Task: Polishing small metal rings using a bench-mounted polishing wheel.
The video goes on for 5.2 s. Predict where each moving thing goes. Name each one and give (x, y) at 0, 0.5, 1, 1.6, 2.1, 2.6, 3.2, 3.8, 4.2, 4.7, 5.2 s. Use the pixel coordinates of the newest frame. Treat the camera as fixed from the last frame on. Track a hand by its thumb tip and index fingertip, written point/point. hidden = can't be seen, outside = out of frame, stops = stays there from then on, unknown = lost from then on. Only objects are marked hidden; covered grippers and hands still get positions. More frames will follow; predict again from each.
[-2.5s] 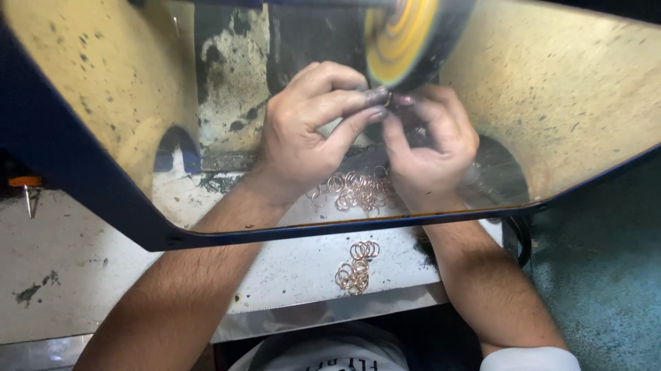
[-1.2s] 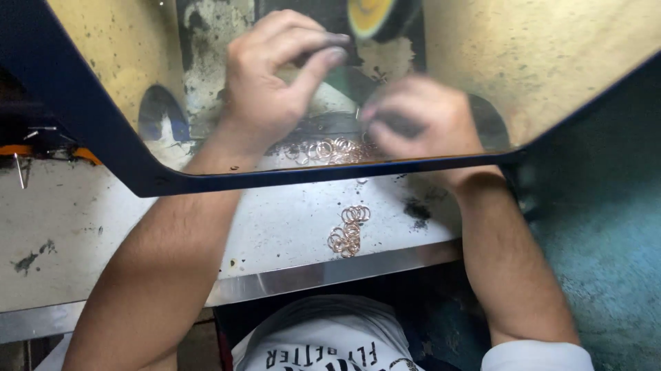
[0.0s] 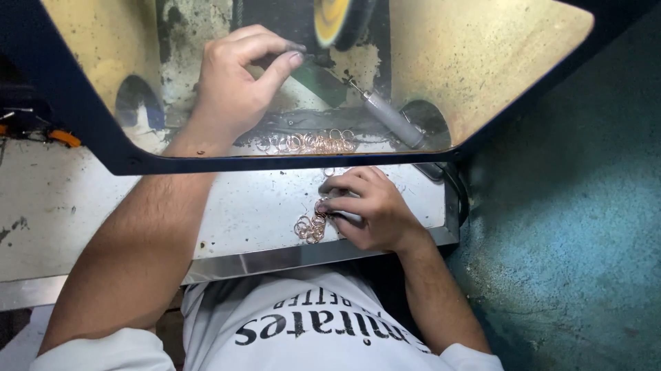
small rose-gold metal ring: hidden (331, 220) (383, 179) (293, 49) (283, 29) (291, 51) (321, 68) (327, 76) (332, 58) (332, 69) (328, 70)
green polishing compound bar: (323, 86) (323, 86) (323, 86) (323, 86) (326, 75) (337, 62) hidden hidden hidden hidden hidden
left hand: (299, 54)/(299, 51) (297, 49)/(297, 43) (318, 76)/(289, 40) (295, 61)/(291, 57) (284, 36)/(286, 29) (291, 48)/(282, 34) (320, 70)/(321, 67) (328, 81)/(323, 64) (339, 64)/(343, 56) (326, 71)/(326, 52) (329, 73)/(330, 60)
right hand: (335, 212)/(321, 209) (334, 230)/(332, 225) (390, 184)/(386, 182) (320, 85)/(323, 67) (324, 93)/(333, 60) (345, 79)/(354, 62) (313, 80)/(326, 70) (339, 78)/(342, 74) (330, 65)/(324, 67) (330, 68)/(325, 77) (333, 67)/(342, 80)

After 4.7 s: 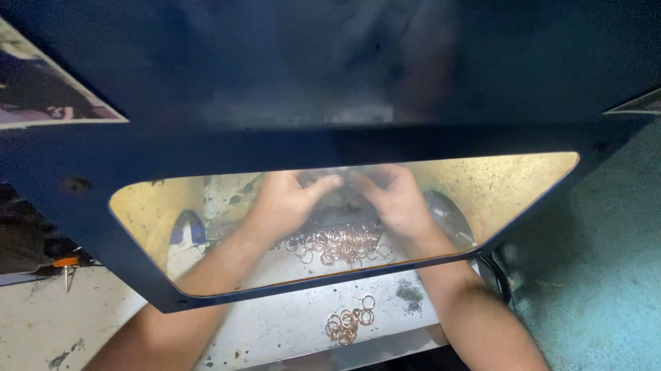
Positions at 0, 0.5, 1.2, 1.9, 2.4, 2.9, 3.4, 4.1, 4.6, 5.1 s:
small rose-gold metal ring: (346, 175) (343, 179) (346, 181) (345, 175) (342, 179) (342, 172) (344, 170) (345, 171) (336, 192) (344, 175)
left hand: (341, 179)/(339, 161) (343, 184)/(343, 173) (346, 186)/(339, 172) (344, 185)/(339, 168) (334, 189)/(328, 170) (341, 187)/(334, 159) (351, 181)/(352, 166) (345, 176)/(340, 164) (339, 203)/(336, 198) (344, 176)/(346, 164)
right hand: (344, 175)/(341, 181) (347, 174)/(357, 183) (348, 179)/(357, 180) (351, 179)/(351, 181) (351, 179)/(355, 179) (344, 172)/(334, 181) (348, 176)/(338, 182) (349, 172)/(343, 182) (350, 200)/(341, 195) (342, 181)/(340, 186)

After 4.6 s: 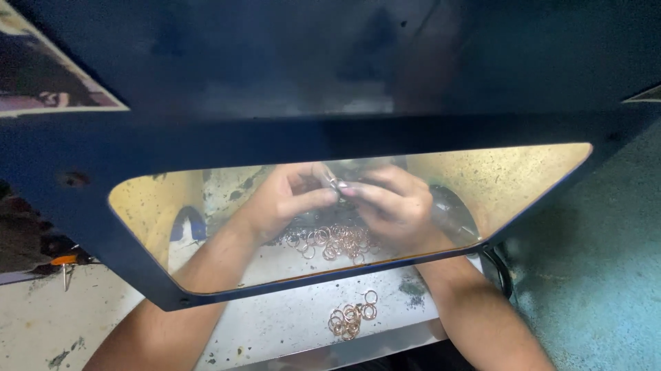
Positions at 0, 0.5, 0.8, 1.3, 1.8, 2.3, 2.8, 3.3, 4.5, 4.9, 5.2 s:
small rose-gold metal ring: (337, 187) (344, 170) (339, 165) (346, 163) (349, 170) (346, 178) (341, 174) (343, 171) hidden hidden (346, 187)
left hand: (340, 198)/(336, 193) (345, 170)/(346, 158) (334, 173)/(339, 153) (348, 167)/(350, 157) (344, 184)/(338, 162) (336, 182)/(336, 165) (342, 181)/(345, 157) (342, 177)/(340, 158) (342, 174)/(343, 169) (340, 171)/(339, 156) (346, 200)/(346, 188)
right hand: (350, 195)/(342, 190) (342, 175)/(340, 180) (335, 168)/(332, 176) (350, 163)/(346, 173) (353, 171)/(347, 181) (353, 176)/(356, 176) (347, 178)/(343, 185) (346, 175)/(339, 179) (335, 175)/(328, 169) (339, 168)/(336, 169) (353, 191)/(356, 182)

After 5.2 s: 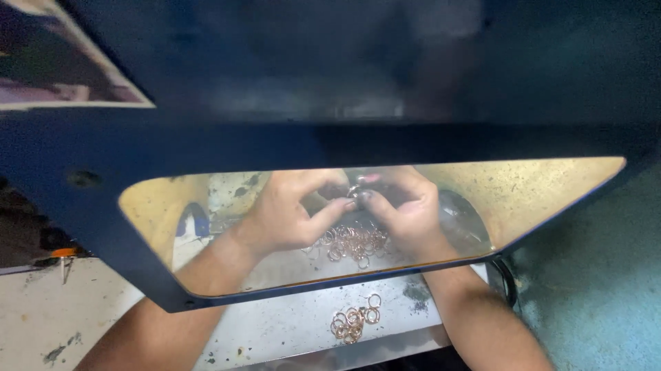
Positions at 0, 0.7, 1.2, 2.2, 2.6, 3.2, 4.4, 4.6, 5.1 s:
small rose-gold metal ring: (354, 191) (364, 202) (364, 201) (363, 186) hidden hidden (368, 183) (368, 188) (369, 199)
left hand: (354, 204)/(354, 192) (358, 204)/(357, 197) (359, 205)/(358, 194) (355, 191)/(355, 184) (346, 167)/(352, 161) (343, 177)/(341, 169) (361, 194)/(359, 189) (351, 183)/(348, 177) (361, 206)/(355, 204)
right hand: (361, 194)/(364, 185) (364, 201)/(370, 195) (367, 202)/(370, 195) (363, 183)/(365, 178) (360, 174)/(354, 176) (356, 171)/(352, 177) (372, 182)/(372, 184) (353, 169)/(355, 186) (366, 198)/(369, 192)

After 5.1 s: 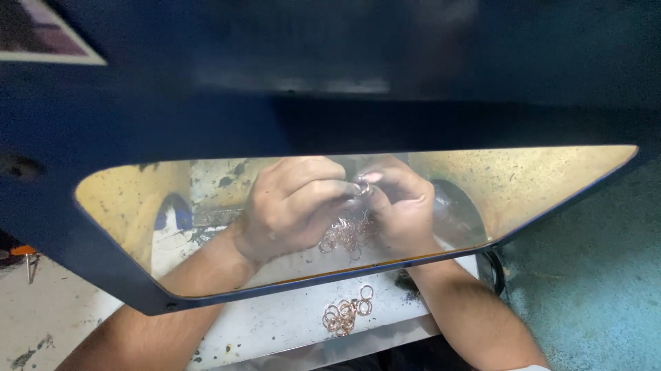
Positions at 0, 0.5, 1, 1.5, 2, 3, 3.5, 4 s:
small rose-gold metal ring: (364, 188) (358, 182) (350, 179) (356, 166) (359, 163) (361, 163) (358, 161) (363, 163)
left hand: (356, 195)/(350, 192) (350, 189)/(347, 182) (348, 176)/(353, 170) (347, 172)/(357, 165) (348, 171)/(360, 171) (351, 168)/(360, 167) (346, 168)/(357, 166) (346, 174)/(360, 170)
right hand: (360, 186)/(363, 180) (361, 183)/(362, 179) (353, 183)/(355, 178) (355, 166)/(361, 161) (357, 164)/(362, 161) (360, 166)/(364, 161) (362, 156)/(365, 160) (364, 164)/(369, 164)

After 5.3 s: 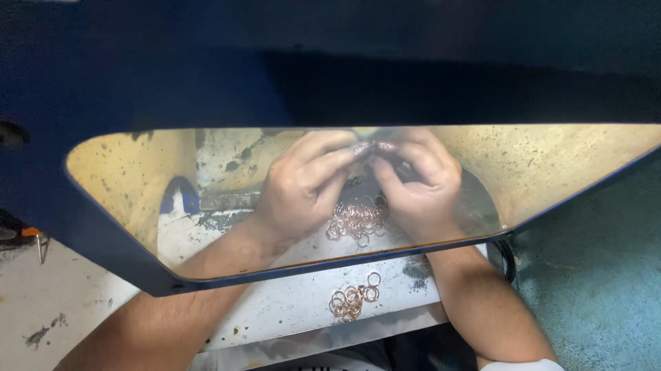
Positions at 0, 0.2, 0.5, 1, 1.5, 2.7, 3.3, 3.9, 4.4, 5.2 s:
left hand: (357, 155)/(364, 154) (360, 154)/(366, 154) (354, 150)/(360, 150) (359, 152)/(364, 148) (359, 156)/(367, 150) (358, 156)/(364, 153) (357, 154)/(364, 152) (354, 155)/(364, 153) (357, 155)/(361, 155) (335, 143)/(345, 138)
right hand: (372, 149)/(378, 149) (370, 145)/(377, 147) (368, 139)/(373, 142) (367, 139)/(373, 143) (371, 146)/(377, 149) (372, 139)/(375, 144) (370, 142)/(375, 143) (370, 142)/(376, 142) (372, 143)/(376, 141) (369, 216)/(365, 209)

